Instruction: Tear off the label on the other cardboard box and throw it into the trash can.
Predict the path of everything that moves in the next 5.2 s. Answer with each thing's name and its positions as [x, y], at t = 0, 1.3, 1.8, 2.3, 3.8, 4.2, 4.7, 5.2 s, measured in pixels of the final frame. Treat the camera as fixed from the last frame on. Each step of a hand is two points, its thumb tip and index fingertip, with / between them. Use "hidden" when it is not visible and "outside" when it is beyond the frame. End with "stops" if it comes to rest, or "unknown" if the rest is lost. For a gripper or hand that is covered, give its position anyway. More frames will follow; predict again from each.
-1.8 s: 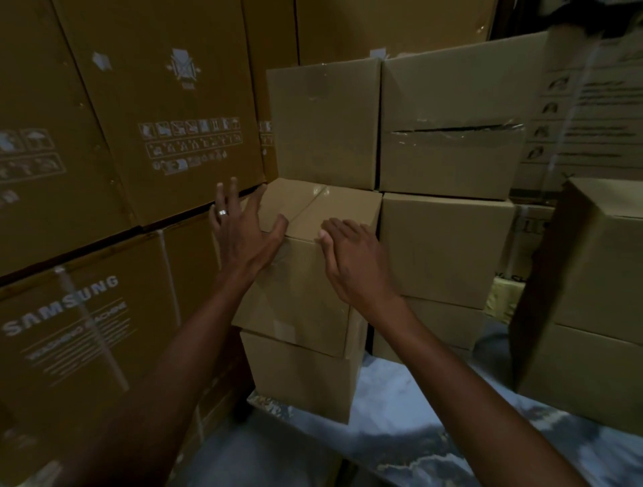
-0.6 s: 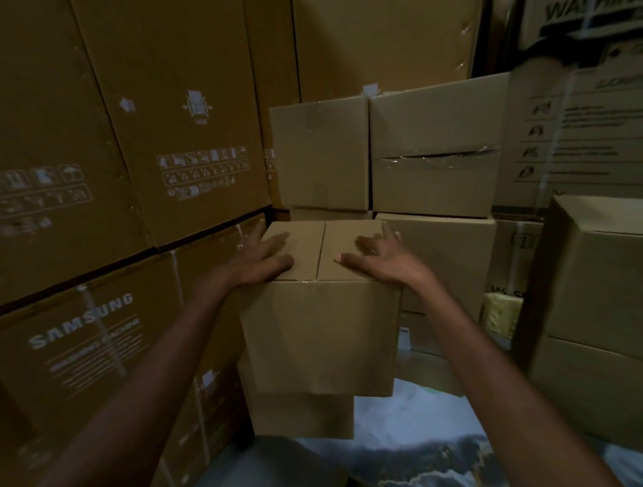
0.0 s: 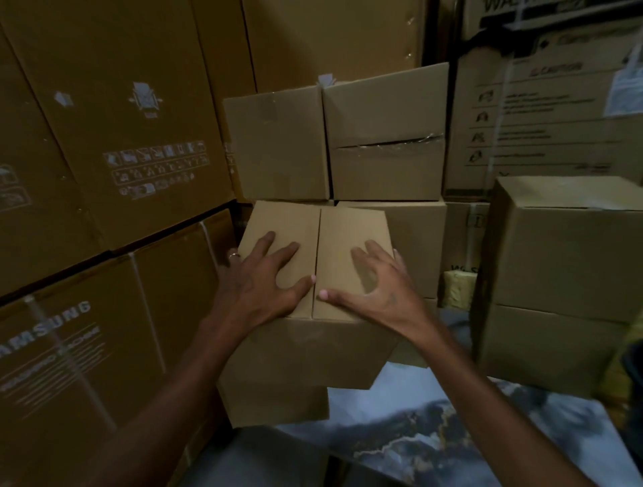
taped brown cardboard box: [316, 293] [510, 378] [506, 405] [497, 393] [504, 426] [499, 411] [508, 408] [504, 400]
white barcode label with clear tape: hidden hidden hidden hidden hidden [450, 342] [459, 362] [459, 358]
left hand: [313, 277]/[295, 241] [508, 404]/[478, 350] outside/[480, 438] outside/[473, 448] outside/[489, 481] outside outside/[475, 455] [466, 470]/[452, 398]
right hand: [323, 295]/[355, 245] [524, 415]/[544, 365] outside/[551, 445] outside/[536, 458] outside outside outside/[527, 477] outside/[507, 420]

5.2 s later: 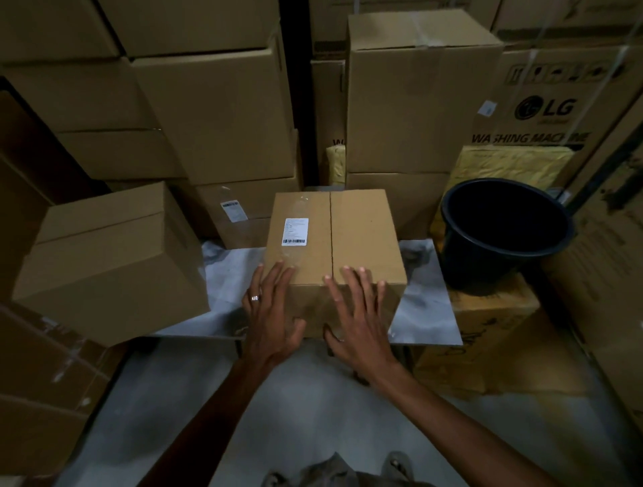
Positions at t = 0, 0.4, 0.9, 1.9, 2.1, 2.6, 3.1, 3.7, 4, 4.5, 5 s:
taped brown cardboard box: [335, 259] [340, 260] [347, 257] [348, 252] [345, 251] [331, 268] stops
white barcode label with clear tape: [295, 232] [310, 256] [305, 253] [344, 251] [350, 254] [371, 250] [364, 241] [361, 231] [359, 233] [359, 228] [378, 247]
left hand: [302, 322]/[290, 269] [350, 347]/[344, 292] [282, 279]/[294, 233] [310, 240]/[313, 218] [309, 255]/[312, 231] [331, 263]/[326, 272] [321, 254]/[300, 228] [331, 242]/[323, 218] stops
right hand: [323, 329]/[333, 276] [384, 296]/[379, 270] [301, 312]/[305, 271] [321, 271]/[339, 240] [328, 276]/[352, 239] [379, 258]/[380, 218] [369, 242]/[387, 212] [350, 231]/[366, 229] [350, 232]/[373, 225] [347, 226]/[371, 225] [366, 235]/[390, 231]

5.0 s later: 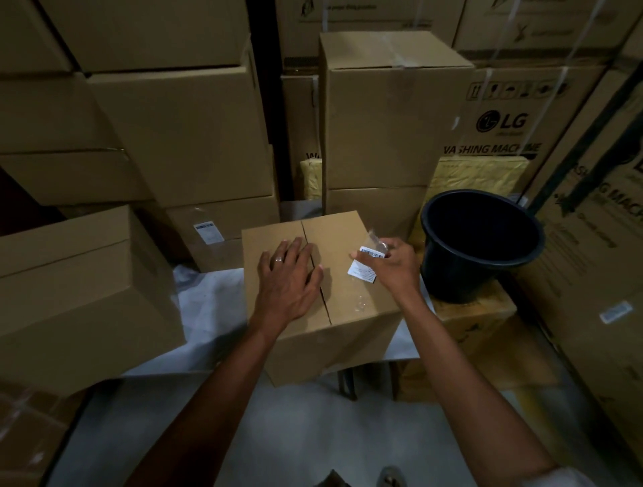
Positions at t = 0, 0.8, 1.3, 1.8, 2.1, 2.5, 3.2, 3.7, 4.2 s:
taped brown cardboard box: [320, 295] [319, 297] [321, 295] [323, 295] [323, 297] [321, 297] [337, 296] [381, 279] [393, 267]
white barcode label with clear tape: [365, 265] [356, 252] [375, 224] [463, 194] [483, 209] hidden hidden hidden hidden
left hand: [319, 265]/[309, 242] [319, 267]/[313, 244] [318, 267]/[315, 247] [319, 266]/[316, 246] [321, 265]/[317, 245] [322, 266]/[316, 245] [341, 274]/[321, 240] [389, 252]/[371, 224] [399, 241]/[383, 216]
right hand: [352, 255]/[375, 248] [364, 246]/[373, 223] [387, 217]/[398, 200] [473, 190]/[483, 185] [490, 206]/[495, 203] [472, 222]/[474, 218] [350, 280]/[347, 252] [394, 261]/[396, 237] [412, 248]/[408, 226]

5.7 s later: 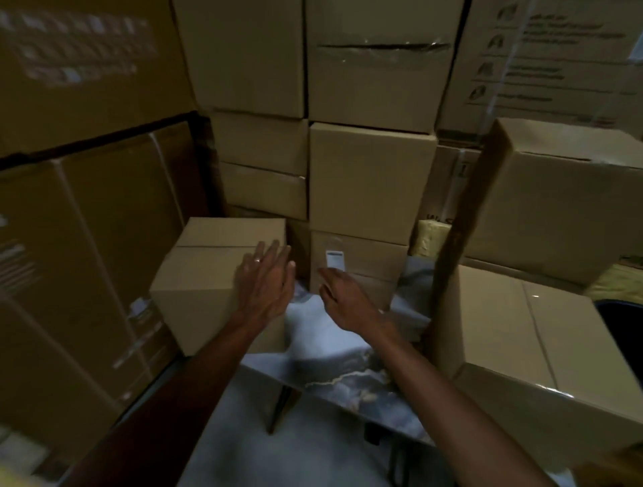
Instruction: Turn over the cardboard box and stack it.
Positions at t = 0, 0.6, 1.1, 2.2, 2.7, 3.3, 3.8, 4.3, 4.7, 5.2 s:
taped brown cardboard box: [223, 283] [232, 283] [243, 289] [243, 306] [237, 295] [252, 296] [250, 313] [251, 305] [263, 310] [272, 319]
white barcode label with clear tape: hidden hidden hidden hidden hidden hidden [207, 273] [208, 272] [208, 287] [224, 309]
left hand: [291, 263]/[285, 249] [203, 285]/[195, 265] [217, 353]/[195, 317] [256, 429]/[238, 374] [228, 386]/[198, 348] [256, 394]/[231, 352] [267, 421]/[244, 383] [226, 344]/[205, 316] [251, 364]/[230, 334] [210, 313]/[210, 288]
right hand: [324, 288]/[320, 279] [224, 333]/[238, 274] [250, 386]/[253, 324] [244, 273]/[256, 241] [256, 350]/[270, 293] [283, 417]/[289, 358] [288, 418]/[291, 365] [234, 345]/[245, 304] [271, 363]/[270, 309] [233, 369]/[249, 331]

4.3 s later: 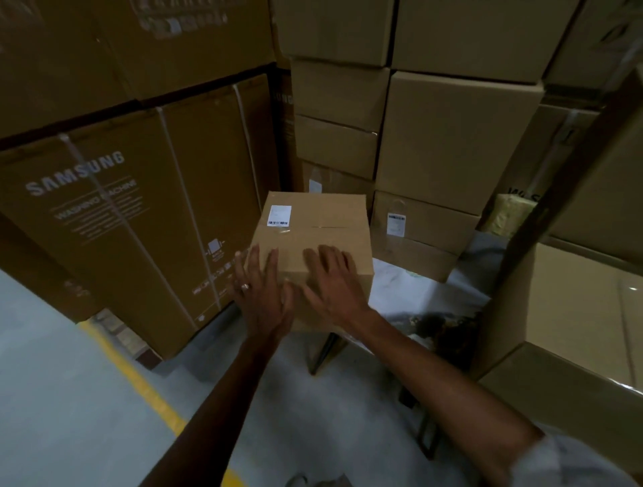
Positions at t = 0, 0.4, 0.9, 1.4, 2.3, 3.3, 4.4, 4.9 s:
taped brown cardboard box: [311, 256] [321, 263] [328, 273] [328, 275] [349, 274] [341, 279] [371, 283] [370, 281]
white barcode label with clear tape: [279, 216] [279, 229] [291, 250] [303, 259] [334, 270] [372, 268] [422, 247] [412, 255]
left hand: [290, 281]/[273, 255] [310, 302]/[294, 274] [279, 252]/[280, 231] [284, 267]/[283, 255] [309, 277]/[306, 255] [307, 266]/[314, 247] [378, 258]/[371, 242] [376, 260]/[371, 243]
right hand: [296, 283]/[309, 250] [327, 304]/[331, 257] [295, 302]/[310, 273] [343, 312]/[334, 274] [347, 296]/[365, 260] [311, 311]/[338, 261] [394, 260]/[429, 230] [408, 256]/[430, 237]

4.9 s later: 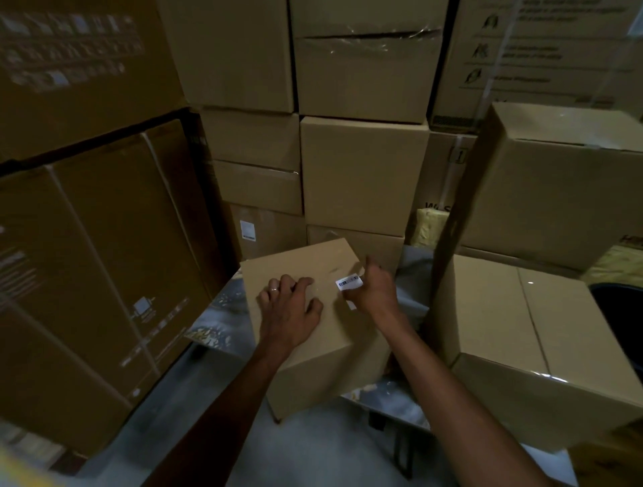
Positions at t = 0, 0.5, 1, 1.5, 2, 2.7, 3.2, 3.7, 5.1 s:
taped brown cardboard box: [313, 321] [313, 322] [314, 324] [321, 325] [325, 327] [330, 324] [334, 324] [332, 324] [329, 332]
white barcode label with clear tape: [349, 287] [348, 286] [346, 295] [419, 289] [567, 281] outside hidden hidden hidden
left hand: [315, 299]/[308, 281] [316, 302]/[306, 283] [317, 309]/[304, 294] [349, 314]/[328, 290] [361, 310]/[346, 284] [384, 303]/[368, 283] [387, 301]/[369, 281] [382, 303]/[369, 281] [312, 315]/[293, 293]
right hand: [345, 289]/[363, 266] [342, 292]/[352, 279] [349, 290]/[349, 294] [425, 283]/[420, 283] [579, 282]/[577, 280] outside outside [625, 292]/[607, 283] [331, 294]/[346, 274]

